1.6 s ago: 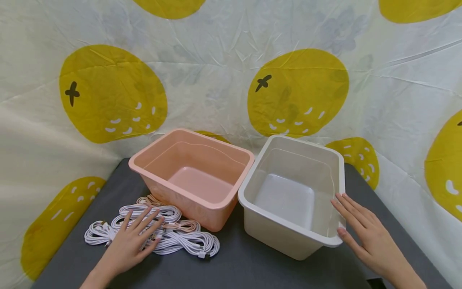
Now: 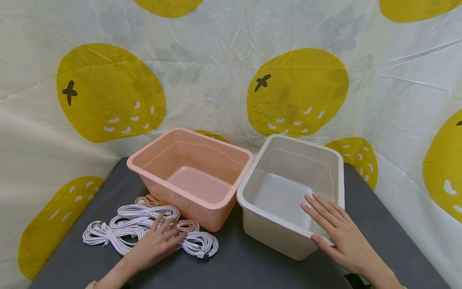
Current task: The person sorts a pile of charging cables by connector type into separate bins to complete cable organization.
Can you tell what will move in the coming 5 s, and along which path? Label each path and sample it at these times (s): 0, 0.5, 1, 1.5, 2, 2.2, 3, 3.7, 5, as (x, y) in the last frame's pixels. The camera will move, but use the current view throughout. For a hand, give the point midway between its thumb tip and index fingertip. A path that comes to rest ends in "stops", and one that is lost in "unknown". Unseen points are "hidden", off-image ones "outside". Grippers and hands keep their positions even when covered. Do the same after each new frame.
coiled white charging cable: (183, 239) (183, 239) (181, 238) (180, 236) (178, 233) (176, 231) (157, 216) (153, 187) (185, 150)
left hand: (187, 241) (187, 240) (184, 241) (186, 237) (186, 230) (185, 230) (166, 219) (163, 188) (193, 150)

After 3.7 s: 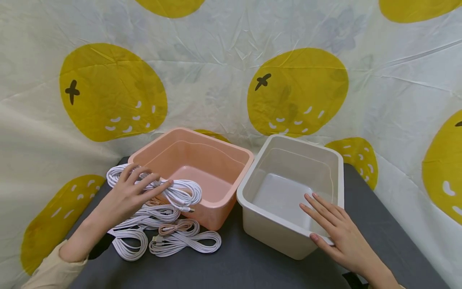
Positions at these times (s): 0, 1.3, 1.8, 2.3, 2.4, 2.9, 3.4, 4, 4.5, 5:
coiled white charging cable: (154, 185) (186, 149) (190, 151) (199, 172) (191, 187) stops
left hand: (164, 187) (194, 149) (199, 151) (197, 153) (197, 153) (199, 159) (193, 163) (182, 177) (170, 194) (172, 214)
right hand: (311, 221) (312, 218) (312, 218) (312, 219) (312, 219) (312, 219) (318, 223) (324, 219) (329, 215) (328, 216)

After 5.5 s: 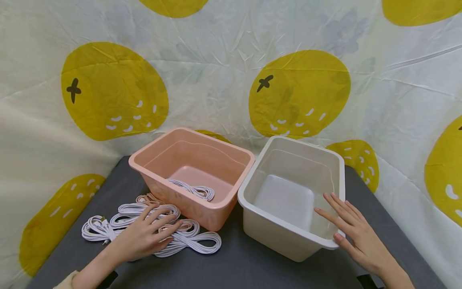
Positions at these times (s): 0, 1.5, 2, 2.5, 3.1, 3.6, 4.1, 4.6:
left hand: (180, 233) (193, 246) (194, 246) (197, 245) (197, 247) (198, 246) (198, 251) (198, 251)

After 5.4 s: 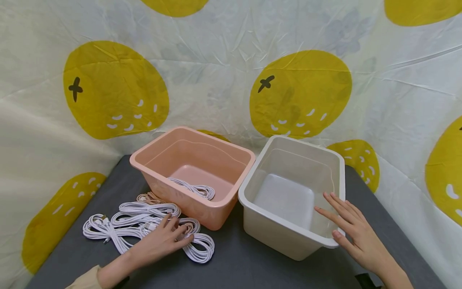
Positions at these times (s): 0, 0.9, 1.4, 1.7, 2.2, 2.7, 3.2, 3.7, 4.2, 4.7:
coiled white charging cable: (175, 238) (168, 225) (163, 219) (159, 212) (152, 194) (164, 174) (175, 159) (185, 151) (190, 153) (192, 157)
left hand: (188, 239) (175, 231) (169, 224) (165, 217) (162, 194) (172, 177) (185, 161) (195, 152) (201, 154) (201, 158)

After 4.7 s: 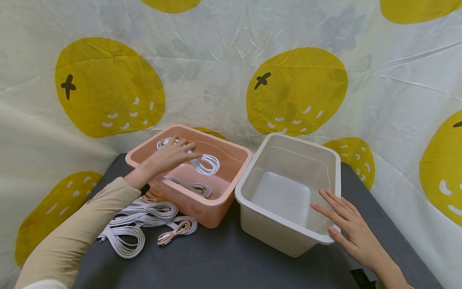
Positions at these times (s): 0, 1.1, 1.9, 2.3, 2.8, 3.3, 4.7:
coiled white charging cable: (188, 156) (192, 184) stops
left hand: (198, 156) (188, 163) (173, 178) (163, 196) (155, 206) (151, 208) (157, 207)

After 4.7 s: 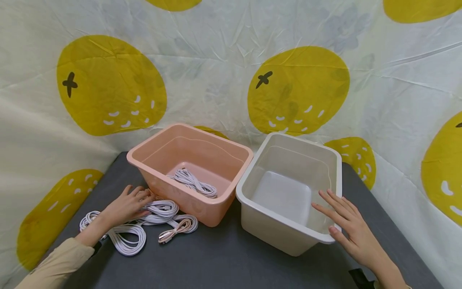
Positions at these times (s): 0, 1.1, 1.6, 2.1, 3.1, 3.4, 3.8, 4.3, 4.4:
coiled white charging cable: (147, 206) (146, 206) (140, 203) (134, 200) (126, 187) (124, 181) (130, 169) (148, 152) (153, 151)
left hand: (158, 206) (155, 207) (148, 204) (146, 201) (135, 191) (132, 184) (136, 170) (149, 154) (153, 151)

